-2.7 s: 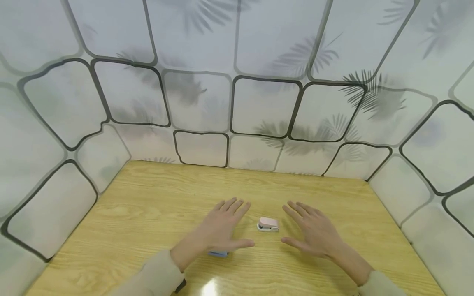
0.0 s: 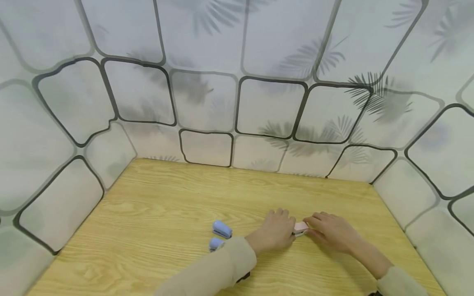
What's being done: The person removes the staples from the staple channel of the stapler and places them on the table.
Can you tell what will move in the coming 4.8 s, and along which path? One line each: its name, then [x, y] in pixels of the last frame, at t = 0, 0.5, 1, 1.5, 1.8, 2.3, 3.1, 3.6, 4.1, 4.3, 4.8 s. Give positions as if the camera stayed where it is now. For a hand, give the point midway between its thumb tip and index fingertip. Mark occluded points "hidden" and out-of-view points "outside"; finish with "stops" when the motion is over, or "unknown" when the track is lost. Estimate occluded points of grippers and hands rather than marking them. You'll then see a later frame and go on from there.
pink mini stapler: [299, 229] [299, 228] [298, 229] [299, 229] [299, 229] [301, 228] [306, 226] stops
right hand: [305, 227] [301, 227] [300, 230] [301, 229] [302, 228] [303, 224] [315, 219] [319, 218] [320, 218] [320, 218] [315, 218]

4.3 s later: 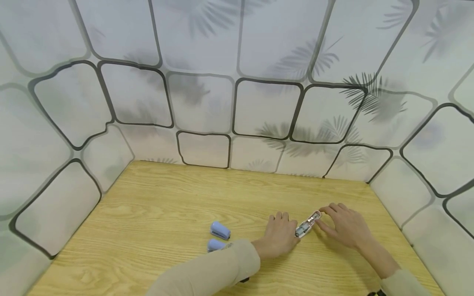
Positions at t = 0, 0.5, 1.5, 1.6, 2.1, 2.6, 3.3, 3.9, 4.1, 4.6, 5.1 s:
left hand: [295, 235] [296, 236] [295, 235] [295, 234] [296, 235] [295, 234] [295, 235] [295, 235] [295, 236] [281, 233] [254, 228]
right hand: [318, 217] [313, 218] [303, 229] [303, 229] [301, 230] [301, 231] [314, 236] [310, 243] [311, 241] [310, 233] [283, 229]

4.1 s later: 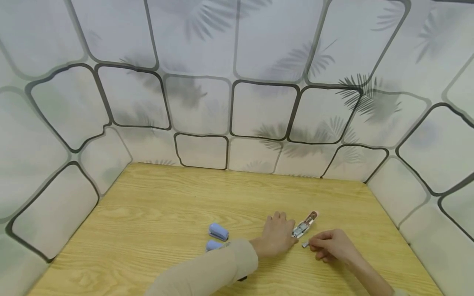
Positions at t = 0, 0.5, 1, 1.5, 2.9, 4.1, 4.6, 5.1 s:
blue mini stapler: [218, 232] [218, 232] [218, 232] [218, 232] [226, 233] [250, 233] stops
left hand: [293, 237] [279, 233] [253, 228] [220, 225] [220, 230] [244, 234] [240, 237] [242, 240]
right hand: [309, 241] [308, 233] [281, 230] [245, 231] [233, 233] [256, 231] [251, 233] [251, 234]

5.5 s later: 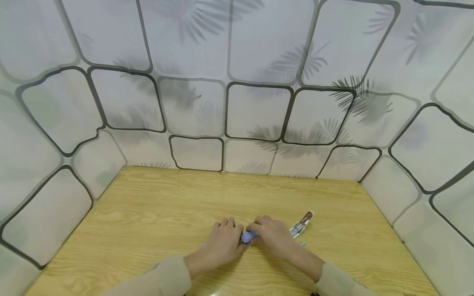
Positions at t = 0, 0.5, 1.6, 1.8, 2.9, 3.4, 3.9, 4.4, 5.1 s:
blue mini stapler: [249, 237] [249, 237] [253, 234] [254, 234] [258, 233] [257, 233] [255, 236] [251, 238] [249, 238]
right hand: [249, 237] [250, 237] [259, 230] [262, 228] [270, 221] [266, 224] [259, 230] [252, 236] [250, 237]

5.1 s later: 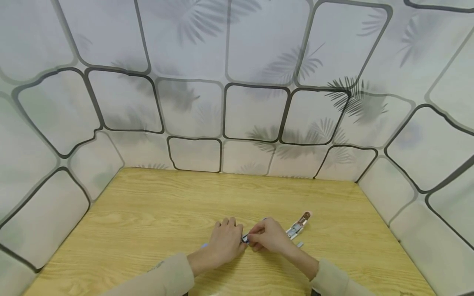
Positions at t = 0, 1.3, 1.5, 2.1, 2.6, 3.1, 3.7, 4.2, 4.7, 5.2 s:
blue mini stapler: [247, 237] [257, 233] [257, 232] [256, 233] [263, 225] stops
blue mini stapler: [204, 246] [204, 246] [204, 246] [204, 246] [204, 246] [204, 246] [211, 252] [213, 244] [215, 234] [214, 233]
small silver strip of staples: [247, 238] [259, 245] [258, 249] [256, 253] stops
left hand: [242, 241] [243, 243] [243, 243] [243, 244] [230, 237] [212, 242] [207, 252] [207, 245] [209, 237] [205, 237]
right hand: [248, 237] [262, 244] [260, 249] [260, 248] [248, 241] [226, 246] [217, 253] [218, 242] [219, 231] [217, 230]

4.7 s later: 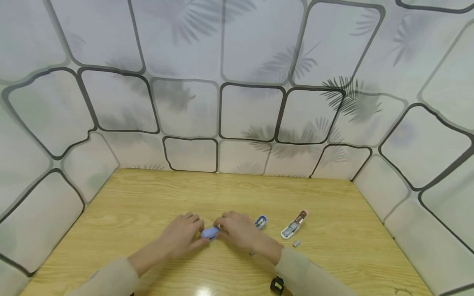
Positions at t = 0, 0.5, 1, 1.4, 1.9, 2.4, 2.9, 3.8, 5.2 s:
right hand: [216, 231] [214, 230] [210, 232] [209, 232] [209, 232] [210, 231] [211, 225] [223, 219] [221, 221]

